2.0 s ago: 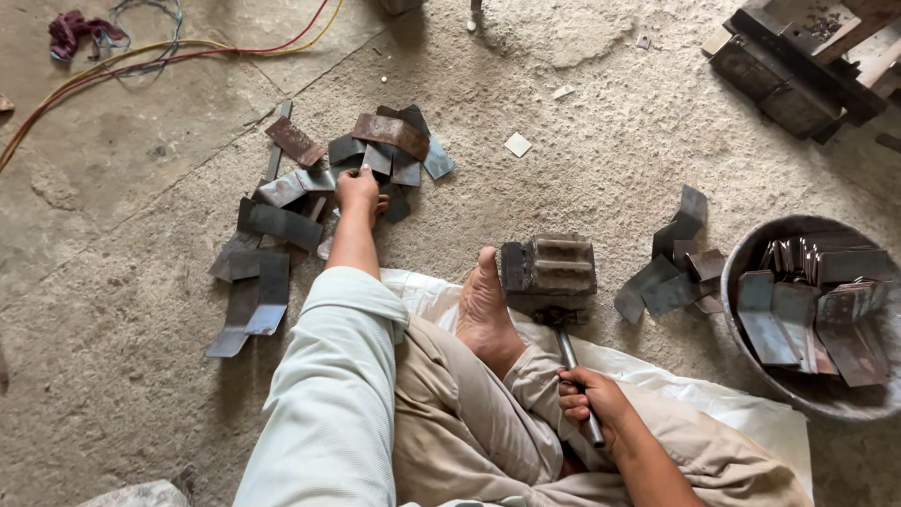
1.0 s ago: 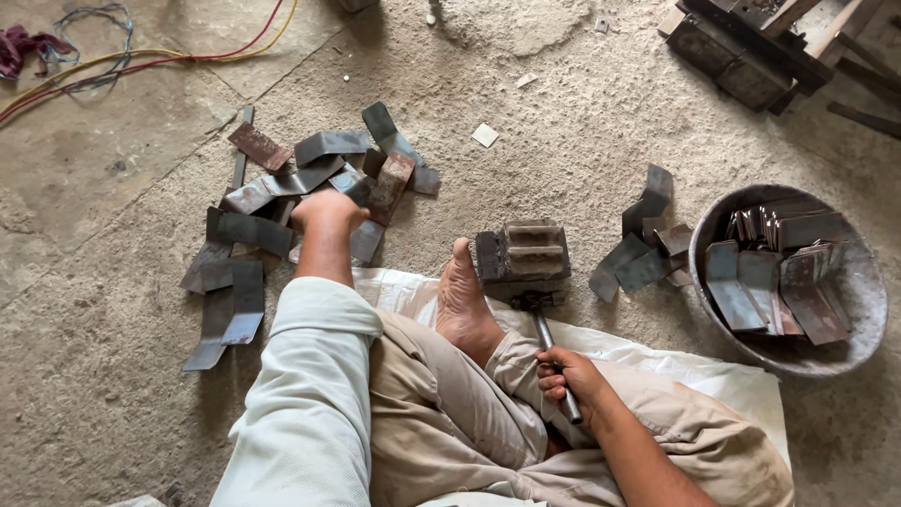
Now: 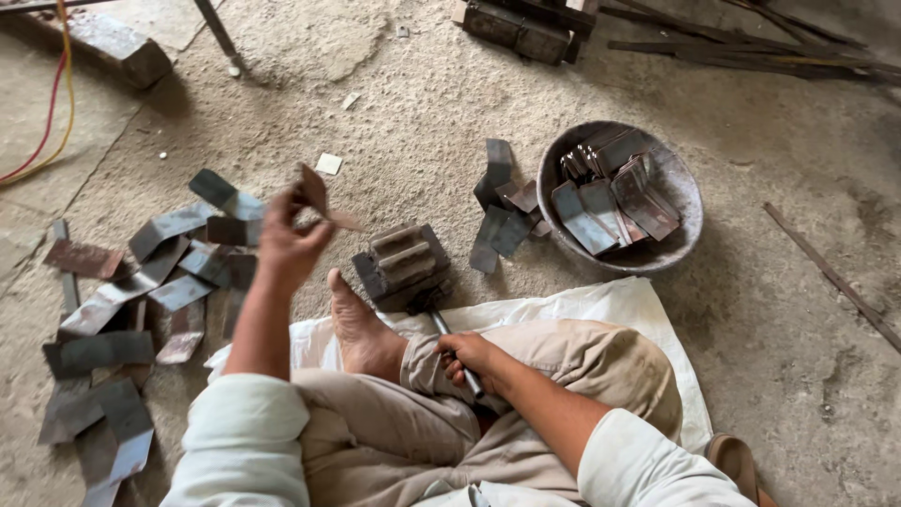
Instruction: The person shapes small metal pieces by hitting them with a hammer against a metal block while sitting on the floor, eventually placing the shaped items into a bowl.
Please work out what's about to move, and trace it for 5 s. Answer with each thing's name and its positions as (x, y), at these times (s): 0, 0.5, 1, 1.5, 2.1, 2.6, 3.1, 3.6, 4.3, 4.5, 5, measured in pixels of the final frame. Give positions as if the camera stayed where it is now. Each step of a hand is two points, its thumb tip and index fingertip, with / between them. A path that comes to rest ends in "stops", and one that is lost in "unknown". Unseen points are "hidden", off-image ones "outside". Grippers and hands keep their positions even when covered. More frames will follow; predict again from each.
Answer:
metal hammer: (446, 335) (446, 335) (467, 297) (665, 293) (616, 222) (573, 176) (453, 205) (433, 247) (459, 216) (584, 192) (472, 237)
rusty brown bent metal strip: (320, 201) (390, 260) (390, 257) (387, 252) (390, 253) (385, 247) (386, 249) (383, 254) (378, 248) stops
left hand: (334, 225)/(306, 190) (382, 283)/(337, 247) (354, 249)/(344, 263) (358, 250)/(352, 265) (358, 251)/(351, 266) (356, 254)/(348, 265) (352, 256)/(345, 271) (348, 257)/(340, 272) (344, 255)/(336, 269) (345, 256)/(337, 269) (333, 254)/(335, 269)
right hand: (437, 344)/(448, 351) (439, 345)/(448, 351) (462, 329)/(465, 337) (549, 324)/(540, 286) (520, 276)/(513, 264) (521, 246)/(519, 251) (466, 258)/(472, 263) (445, 283)/(454, 286) (470, 259)/(479, 269) (523, 255)/(522, 258) (473, 276)/(477, 286)

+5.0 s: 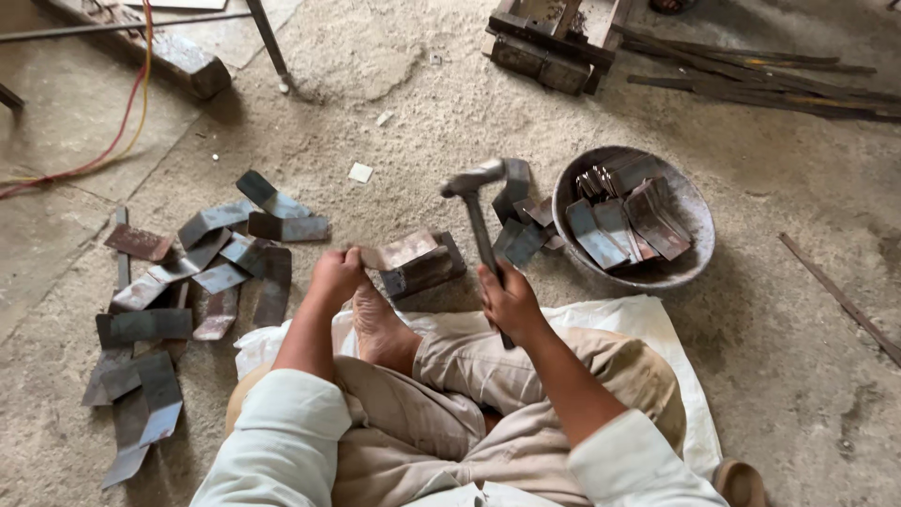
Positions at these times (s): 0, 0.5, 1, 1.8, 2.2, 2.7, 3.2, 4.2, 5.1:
metal hammer: (481, 237) (472, 328) (466, 331) (460, 331) (461, 340) (488, 281) (640, 308) (506, 206) (499, 253)
rusty brown bent metal strip: (397, 253) (455, 195) (526, 233) stops
dark gray bent metal strip: (273, 286) (273, 286) (286, 283) (271, 232) (400, 234) (410, 249) (414, 255) (408, 259) (406, 258)
left hand: (357, 250)/(357, 265) (418, 244)/(424, 245) (285, 248)/(282, 266) (271, 231)/(276, 243) (363, 231)/(362, 242) (380, 246)/(374, 263) (383, 249)/(375, 264) (375, 250)/(365, 261) (372, 255)/(361, 266)
right hand: (480, 271)/(484, 282) (457, 341)/(476, 354) (455, 341)/(469, 354) (454, 337)/(463, 349) (453, 346)/(466, 359) (481, 323)/(481, 330) (548, 289)/(528, 276) (497, 262)/(498, 254) (484, 283)/(483, 277)

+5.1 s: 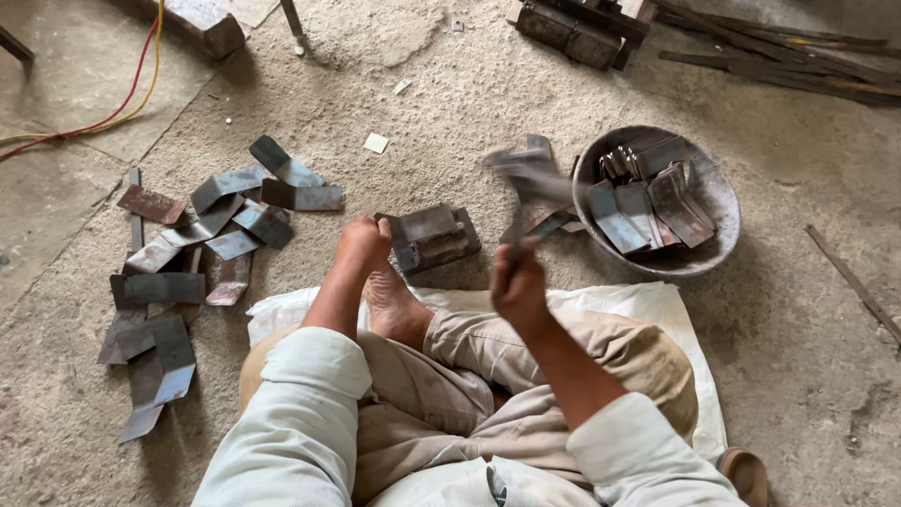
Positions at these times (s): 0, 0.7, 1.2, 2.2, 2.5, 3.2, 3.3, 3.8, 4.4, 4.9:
metal hammer: (518, 223) (472, 234) (481, 228) (476, 302) (473, 295) (470, 303) (471, 307) (540, 226) (448, 231) (492, 219)
dark gray bent metal strip: (418, 225) (412, 223) (410, 221) (507, 201) stops
brown and blue bent metal strip: (301, 197) (301, 197) (301, 197) (301, 197) (301, 197) (357, 183) (395, 189) (420, 219) stops
left hand: (385, 220)/(373, 231) (382, 218)/(370, 229) (374, 216)/(371, 230) (265, 202)/(269, 213) (279, 196)/(260, 197) (327, 178)/(331, 187) (361, 188)/(363, 199) (393, 215)/(385, 225) stops
right hand: (500, 252)/(500, 246) (483, 267)/(497, 253) (488, 265)/(497, 267) (471, 307)/(477, 320) (472, 302)/(475, 315) (468, 300)/(464, 317) (469, 302)/(465, 319) (537, 259)/(522, 267) (456, 256)/(460, 256) (483, 244)/(480, 247)

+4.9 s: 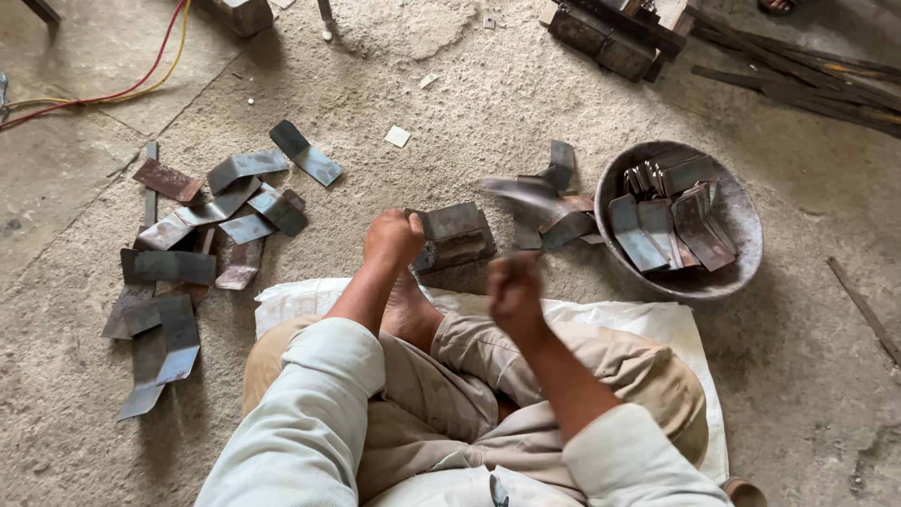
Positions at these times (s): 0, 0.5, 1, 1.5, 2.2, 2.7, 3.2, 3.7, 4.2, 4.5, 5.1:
metal hammer: (524, 232) (817, 330) (732, 203) (517, 199) (544, 203) (509, 227) (497, 318) (479, 313) (482, 318) (491, 321) (481, 310)
brown and blue bent metal strip: (443, 223) (443, 226) (441, 229) (438, 226) (437, 225) (433, 227) (441, 221) (525, 206) (551, 232) stops
left hand: (414, 216)/(404, 226) (414, 219)/(402, 227) (410, 222)/(397, 229) (407, 221)/(395, 228) (411, 219)/(399, 229) (404, 216)/(396, 226) (414, 213)/(412, 230) (464, 229)/(467, 223) (355, 207)/(349, 204) (277, 197)/(282, 206) (312, 196)/(253, 187)
right hand: (512, 257)/(508, 259) (696, 280)/(696, 266) (648, 225)/(631, 221) (522, 257)/(526, 246) (538, 253)/(543, 244) (514, 274)/(518, 263) (485, 330)/(496, 337) (468, 329)/(475, 336) (473, 330)/(486, 339) (485, 328)/(496, 337) (482, 323)/(482, 330)

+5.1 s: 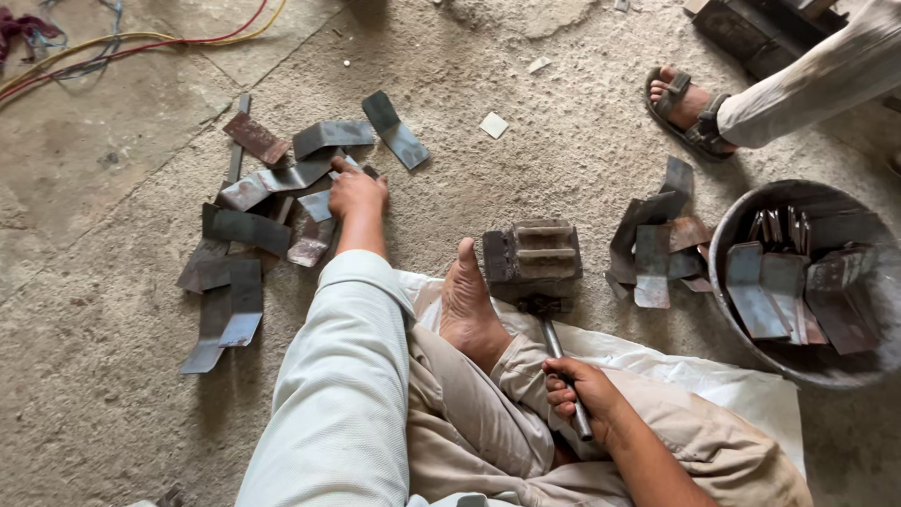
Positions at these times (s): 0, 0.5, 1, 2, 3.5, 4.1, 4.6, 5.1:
metal hammer: (553, 345) (555, 346) (550, 340) (547, 349) (820, 262) (818, 248) (620, 260) (587, 287)
blue-gray bent metal strip: (355, 172) (369, 179) (388, 163) (555, 261) (524, 245) (518, 248) (511, 239) (511, 245)
left hand: (386, 177)/(325, 158) (378, 185)/(333, 183) (389, 162)/(385, 167) (507, 235)/(480, 241) (492, 241)/(479, 242) (486, 241)/(470, 243) (479, 238)/(461, 237) (479, 238)/(462, 243)
right hand: (552, 360)/(550, 368) (550, 357)/(550, 367) (544, 355)/(544, 365) (539, 345)/(535, 361) (730, 345)/(759, 306) (730, 317)/(743, 289) (618, 303)/(635, 281) (588, 307)/(593, 294)

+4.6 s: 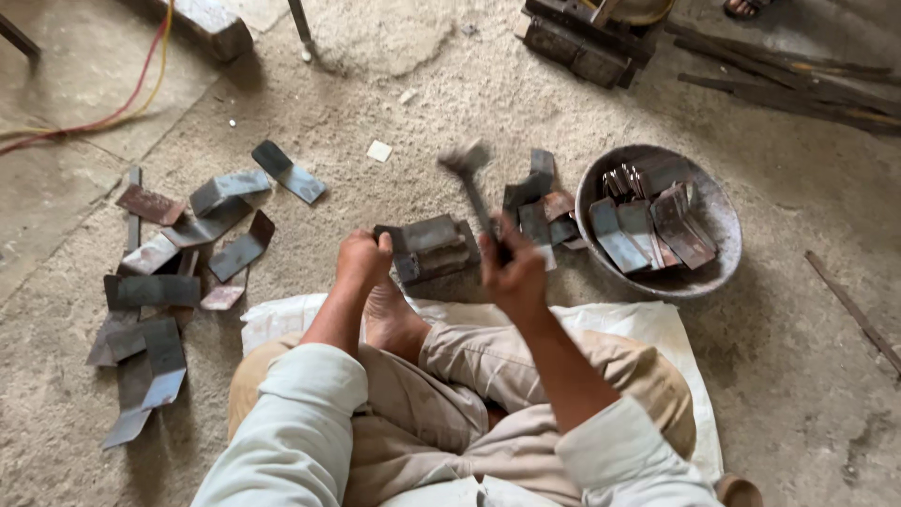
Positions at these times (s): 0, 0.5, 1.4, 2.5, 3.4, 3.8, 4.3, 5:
metal hammer: (479, 208) (471, 244) (475, 247) (490, 314) (480, 317) (550, 236) (448, 260) (469, 234)
blue-gray bent metal strip: (417, 235) (417, 240) (414, 240) (517, 225) stops
light blue and dark bent metal strip: (242, 249) (242, 249) (242, 249) (270, 221) (430, 243) stops
left hand: (388, 238)/(374, 242) (387, 237)/(376, 247) (384, 237)/(374, 246) (273, 239)/(272, 199) (393, 247)/(391, 260) (401, 236)/(392, 245) stops
right hand: (486, 241)/(493, 222) (474, 260)/(477, 250) (478, 264)/(479, 265) (482, 314)/(489, 323) (472, 309)/(476, 322) (543, 276)/(540, 279) (459, 275)/(461, 259) (479, 264)/(483, 252)

